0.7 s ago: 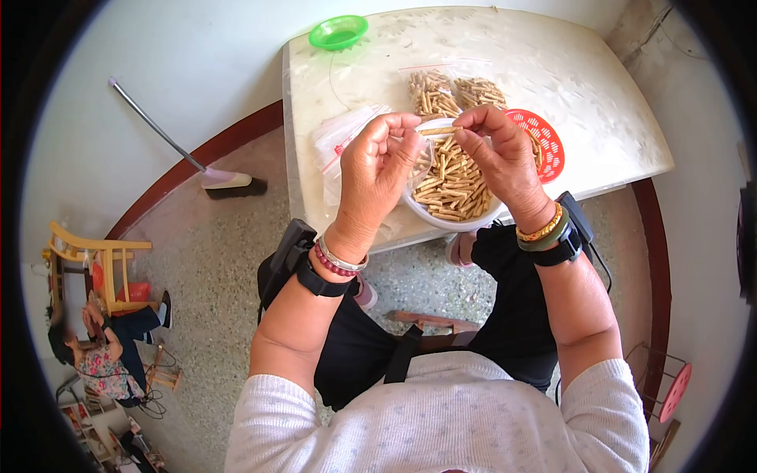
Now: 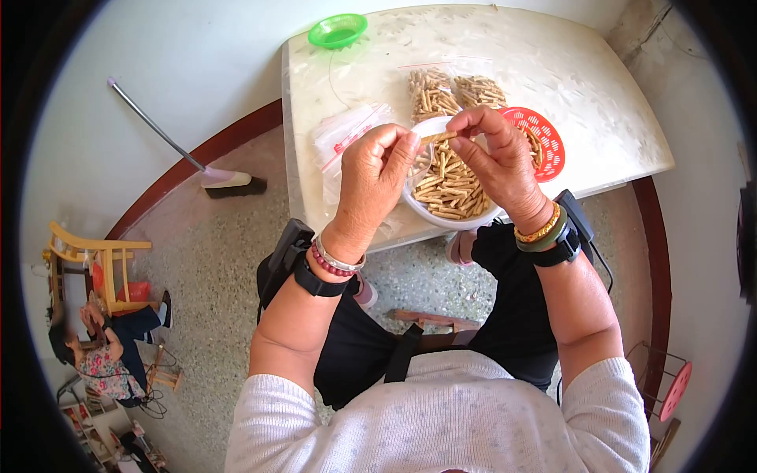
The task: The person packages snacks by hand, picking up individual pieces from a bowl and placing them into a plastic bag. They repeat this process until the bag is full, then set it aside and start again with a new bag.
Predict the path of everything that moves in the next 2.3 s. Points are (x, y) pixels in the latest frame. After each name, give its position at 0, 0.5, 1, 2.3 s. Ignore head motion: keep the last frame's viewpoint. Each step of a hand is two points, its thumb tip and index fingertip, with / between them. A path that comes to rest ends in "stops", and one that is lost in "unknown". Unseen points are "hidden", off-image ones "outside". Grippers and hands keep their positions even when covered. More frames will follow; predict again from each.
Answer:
partly filled clear zip bag: (416, 166) (418, 165) (419, 164) (371, 169)
left hand: (416, 134)/(416, 146) (416, 141)/(410, 139) (414, 143)/(406, 133) (347, 133)/(347, 130)
right hand: (451, 141)/(451, 127) (447, 149)/(445, 125) (442, 140)/(444, 136) (410, 144)/(413, 142)

